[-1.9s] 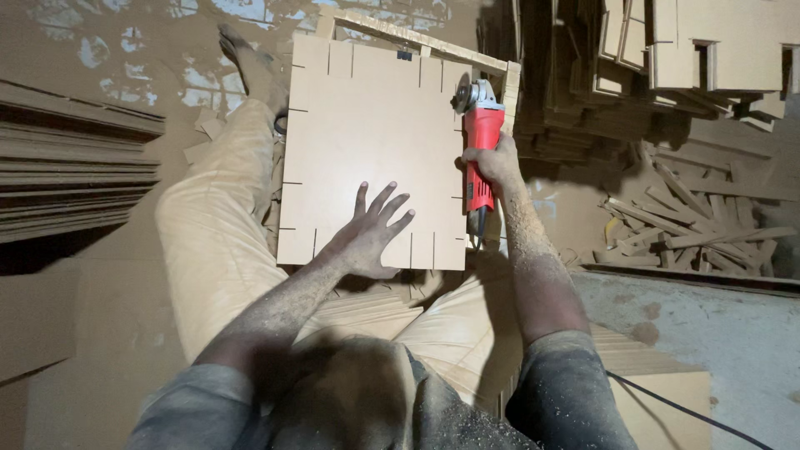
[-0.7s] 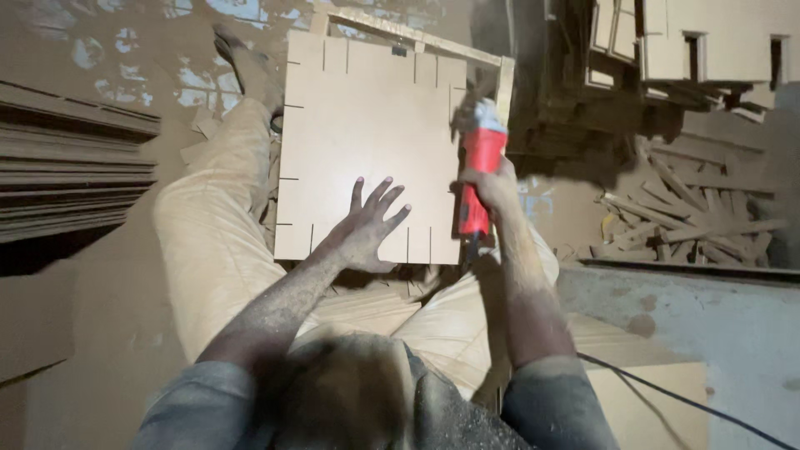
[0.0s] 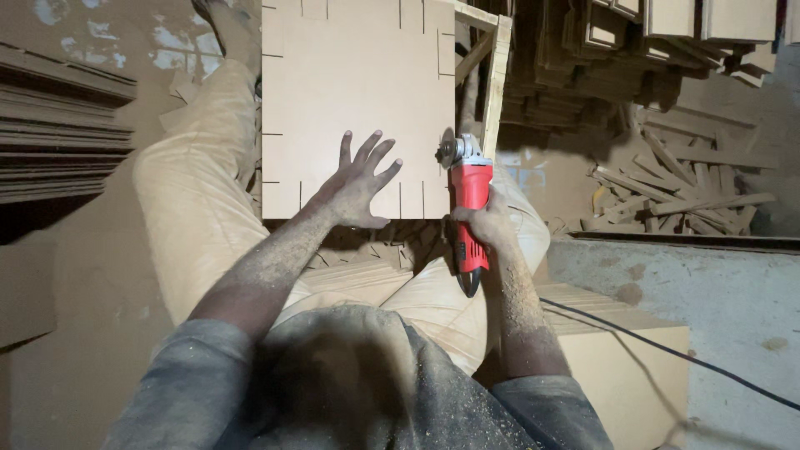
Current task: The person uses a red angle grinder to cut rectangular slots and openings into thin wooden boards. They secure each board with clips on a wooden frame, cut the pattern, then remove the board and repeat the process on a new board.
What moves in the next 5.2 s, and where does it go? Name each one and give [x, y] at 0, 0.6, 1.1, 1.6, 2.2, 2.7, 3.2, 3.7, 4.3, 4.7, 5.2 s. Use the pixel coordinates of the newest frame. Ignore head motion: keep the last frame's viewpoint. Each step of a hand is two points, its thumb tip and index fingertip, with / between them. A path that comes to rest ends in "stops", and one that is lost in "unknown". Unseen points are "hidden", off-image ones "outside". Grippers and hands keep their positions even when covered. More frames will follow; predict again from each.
red angle grinder: [469, 202] [469, 203] [468, 224] [507, 223] [430, 203] [363, 124] [365, 121] [363, 124] [389, 201] [389, 235] [384, 234]
clipped thin wooden boards: [359, 103] [359, 103] [360, 102] [363, 107] [403, 149] [408, 147] [405, 147] [407, 148] [406, 140] stops
left hand: [381, 226]/[395, 161] [382, 227]/[396, 162] [383, 227]/[398, 161] [284, 198]/[274, 173] [342, 245]/[338, 224] [354, 247]/[361, 257] [355, 249]/[360, 258] [357, 249]/[362, 258] [360, 248]/[364, 256] [355, 249]/[359, 261] [356, 252]/[358, 261]
right hand: [457, 213]/[467, 193] [452, 210]/[458, 185] [454, 235]/[462, 214] [486, 236]/[499, 205] [414, 215]/[420, 189] [344, 135]/[348, 116] [351, 132]/[352, 115] [343, 135]/[344, 123] [375, 216]/[377, 193] [375, 253]/[379, 224] [365, 244]/[378, 223]

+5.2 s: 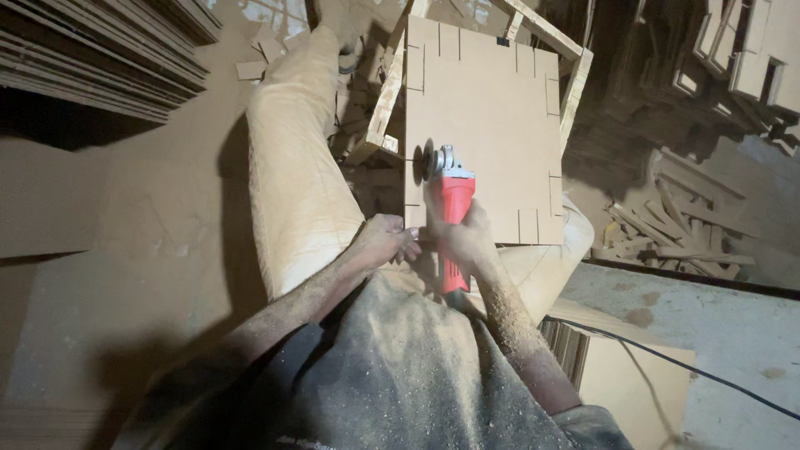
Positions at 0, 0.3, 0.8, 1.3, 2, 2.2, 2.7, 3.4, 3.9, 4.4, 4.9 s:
red angle grinder: [454, 216] [453, 217] [453, 242] [504, 199] [486, 150] [484, 150] [486, 154] [517, 154] [517, 157] [517, 197] [508, 216]
clipped thin wooden boards: [482, 134] [483, 134] [482, 133] [467, 139] stops
left hand: [414, 230]/[412, 239] [415, 231]/[415, 238] [413, 224]/[415, 235] [387, 226]/[391, 234] [383, 229]/[385, 237] [384, 229]/[384, 239] [384, 226]/[389, 231] [381, 220]/[387, 227] stops
right hand: [436, 221]/[447, 206] [434, 227]/[442, 205] [433, 253]/[433, 222] [487, 208]/[494, 186] [467, 160]/[474, 140] [465, 148]/[471, 144] [468, 165]/[474, 140] [501, 164]/[508, 147] [496, 169]/[504, 157] [503, 205]/[513, 185] [494, 225]/[507, 200]

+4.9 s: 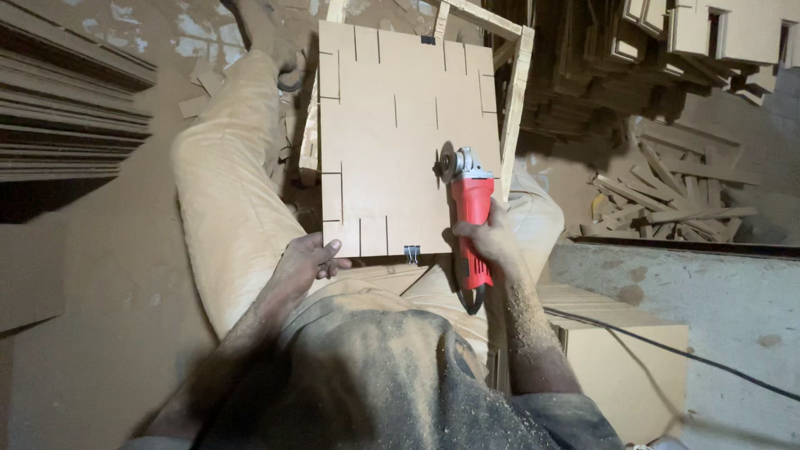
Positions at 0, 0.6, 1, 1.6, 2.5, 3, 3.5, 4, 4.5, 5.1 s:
red angle grinder: [471, 215] [470, 216] [456, 216] [439, 214] [503, 233] [520, 251] [514, 233] [491, 157] [487, 145] [488, 145]
clipped thin wooden boards: [411, 141] [411, 141] [415, 142] [414, 142] [413, 142] [415, 141] [386, 118] stops
left hand: [338, 240]/[344, 247] [338, 241]/[346, 246] [344, 243]/[352, 250] [347, 244]/[354, 250] [334, 178]/[326, 172] [362, 132]/[373, 139] [391, 198]/[394, 198] [400, 230]/[415, 177] stops
right hand: [458, 227]/[469, 199] [454, 230]/[461, 202] [441, 230]/[451, 207] [413, 231]/[428, 204] [482, 243]/[495, 220] [502, 259]/[510, 243] [497, 241]/[511, 217] [475, 166]/[485, 149] [472, 155]/[479, 142] [469, 153]/[473, 138]

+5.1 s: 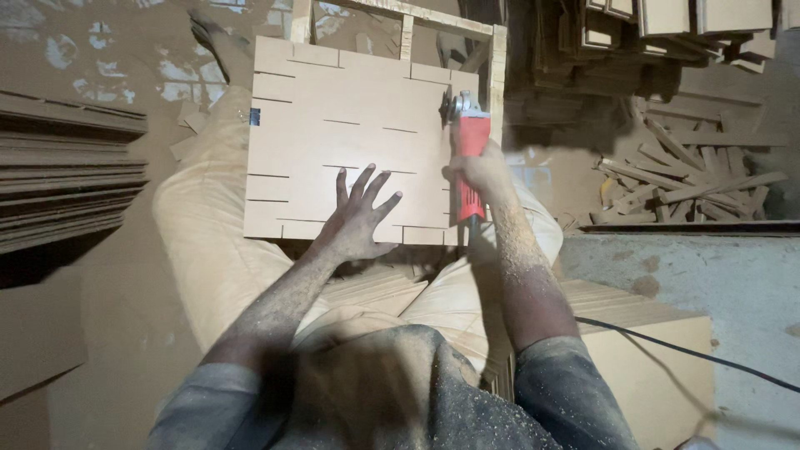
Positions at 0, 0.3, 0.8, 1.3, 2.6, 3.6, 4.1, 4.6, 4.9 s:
red angle grinder: [470, 153] [479, 179] [474, 221] [473, 221] [508, 229] [391, 180] [387, 170] [382, 175] [410, 221]
clipped thin wooden boards: [362, 145] [359, 140] [356, 131] [356, 131] [362, 135] [419, 171] [418, 168] stops
left hand: [393, 249]/[397, 193] [396, 243]/[396, 187] [397, 232]/[396, 176] [398, 231]/[396, 176] [265, 188]/[255, 164] [348, 237]/[336, 213] [350, 236]/[339, 210] [349, 237]/[339, 212] [334, 211]/[337, 213]
right hand: [452, 163]/[455, 148] [466, 192]/[472, 168] [463, 233]/[470, 212] [461, 234]/[469, 210] [492, 243]/[501, 218] [379, 197]/[381, 173] [373, 184]/[376, 163] [367, 193]/[365, 168] [397, 238]/[400, 209]

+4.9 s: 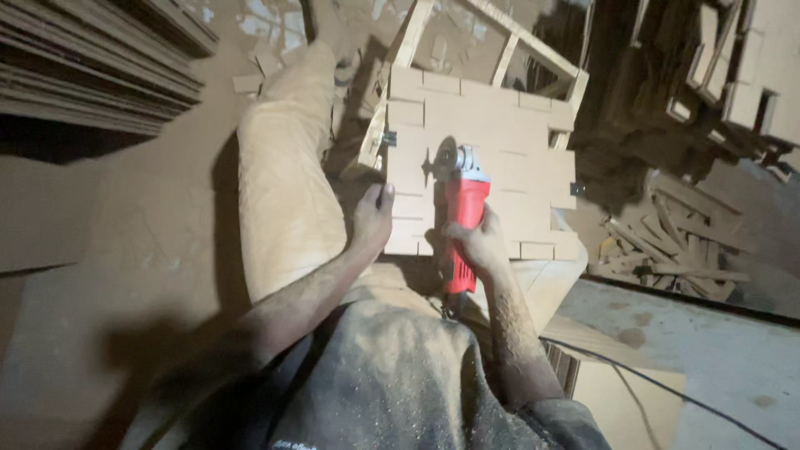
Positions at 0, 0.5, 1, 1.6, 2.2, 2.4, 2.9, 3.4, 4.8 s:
red angle grinder: [464, 216] [455, 251] [453, 251] [454, 255] [486, 196] [483, 196] [480, 195] [483, 220] [492, 197]
right hand: [449, 228]/[456, 203] [440, 265]/[447, 238] [434, 259]/[447, 243] [437, 267]/[448, 239] [469, 211]/[478, 187] [467, 209]/[475, 186] [462, 210]/[468, 189] [460, 233]/[467, 207] [477, 206]/[482, 185]

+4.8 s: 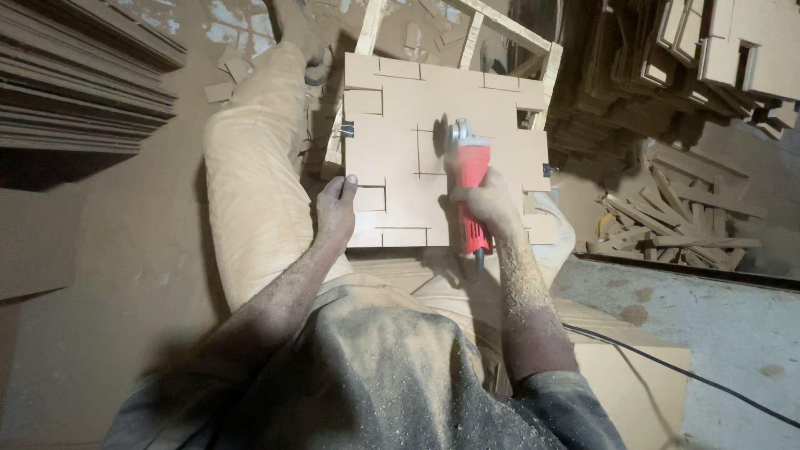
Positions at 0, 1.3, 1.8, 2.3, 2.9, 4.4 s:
red angle grinder: [470, 184] [485, 188] [484, 189] [488, 213] [504, 193] [508, 227]
clipped thin wooden boards: [446, 154] [429, 150] stops
left hand: [353, 176]/[353, 192] [328, 168]/[332, 182] [329, 168]/[331, 184] [328, 168]/[331, 182] [325, 167]/[330, 181] [429, 292]/[452, 247]
right hand: [455, 194]/[460, 172] [466, 201]/[477, 181] [464, 201]/[468, 178] [474, 223]/[492, 200] [487, 204]/[493, 185] [493, 235]/[501, 218]

